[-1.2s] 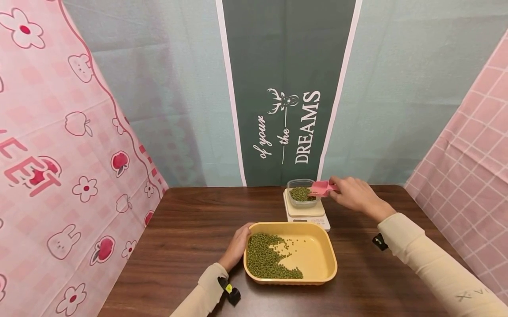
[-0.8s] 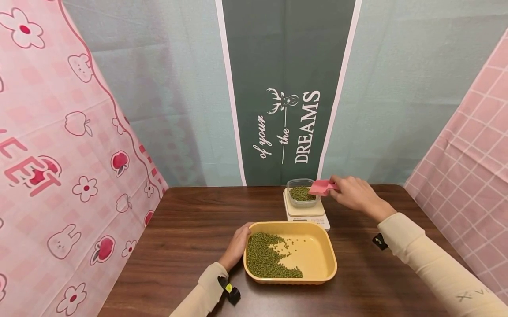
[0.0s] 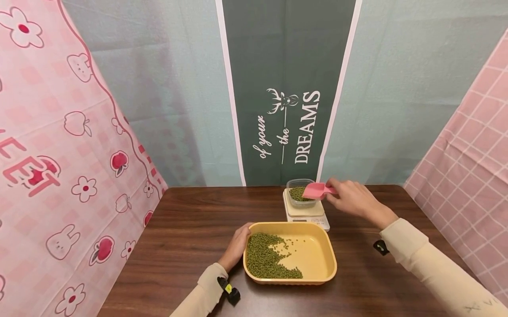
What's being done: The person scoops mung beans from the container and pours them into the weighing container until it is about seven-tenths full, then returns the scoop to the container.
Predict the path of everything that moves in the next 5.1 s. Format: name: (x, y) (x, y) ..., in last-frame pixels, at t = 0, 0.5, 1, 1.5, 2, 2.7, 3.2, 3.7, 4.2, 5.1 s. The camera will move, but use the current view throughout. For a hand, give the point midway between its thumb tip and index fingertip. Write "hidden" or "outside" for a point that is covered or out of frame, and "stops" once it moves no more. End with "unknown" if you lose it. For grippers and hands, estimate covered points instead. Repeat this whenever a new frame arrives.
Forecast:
small pink plastic scoop: (316, 191) (312, 199) (309, 212) (308, 225) (310, 236) (311, 251) (302, 256) (294, 260) (288, 260) (279, 259)
right hand: (334, 194) (330, 200) (332, 214) (329, 229) (331, 239) (331, 251) (321, 257) (314, 260) (309, 261) (297, 261)

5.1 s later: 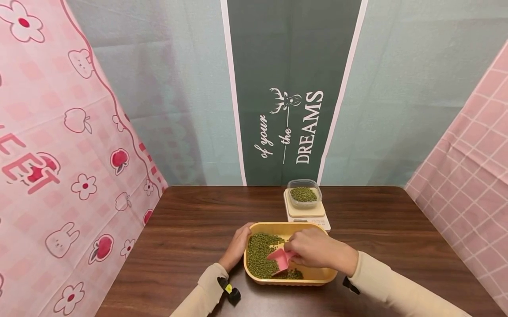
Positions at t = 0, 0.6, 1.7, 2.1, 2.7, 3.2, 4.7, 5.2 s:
small pink plastic scoop: (280, 260) (275, 260) (268, 260) (268, 260) (268, 260) (267, 255) (282, 241) (287, 236)
right hand: (298, 262) (292, 261) (281, 262) (282, 262) (285, 265) (287, 258) (303, 245) (311, 241)

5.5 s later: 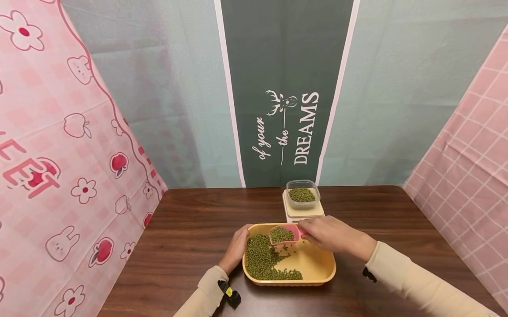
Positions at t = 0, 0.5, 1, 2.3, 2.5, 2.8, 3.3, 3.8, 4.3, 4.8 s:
small pink plastic scoop: (287, 234) (289, 229) (294, 223) (306, 203) (309, 202) (315, 196) (318, 191) stops
right hand: (311, 239) (313, 235) (317, 231) (330, 211) (333, 208) (337, 204) (342, 200) (342, 197) stops

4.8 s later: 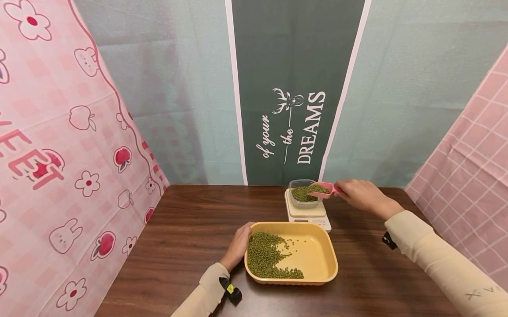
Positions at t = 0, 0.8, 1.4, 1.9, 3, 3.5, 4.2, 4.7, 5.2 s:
small pink plastic scoop: (322, 190) (323, 190) (323, 188) (321, 185) (318, 190) (313, 199) (307, 216) (304, 223) (309, 231)
right hand: (344, 196) (343, 194) (343, 190) (340, 188) (338, 193) (332, 201) (326, 218) (324, 224) (329, 231)

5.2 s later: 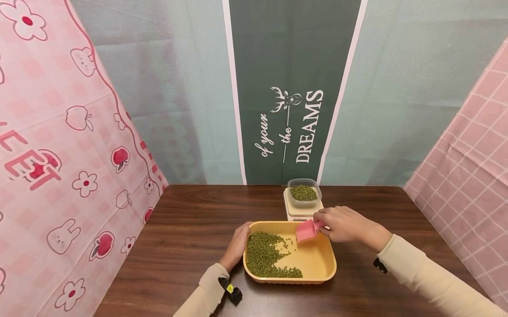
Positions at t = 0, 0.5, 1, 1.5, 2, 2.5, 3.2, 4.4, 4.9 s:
small pink plastic scoop: (307, 230) (310, 233) (307, 234) (301, 233) (294, 234) (288, 235) (282, 234) (273, 235) (269, 237)
right hand: (327, 231) (329, 232) (325, 233) (318, 233) (312, 233) (308, 234) (300, 235) (288, 236) (285, 239)

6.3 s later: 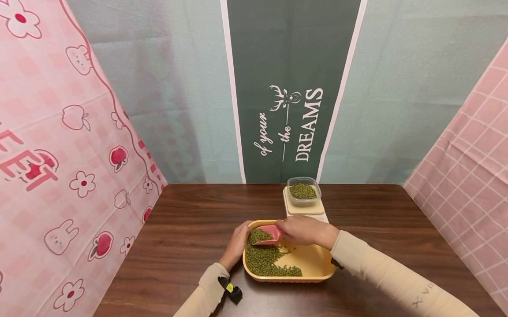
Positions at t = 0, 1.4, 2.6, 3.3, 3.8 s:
small pink plastic scoop: (267, 235) (278, 232) (289, 231) (293, 230) (296, 230)
right hand: (287, 239) (301, 235) (312, 235) (317, 234) (320, 233)

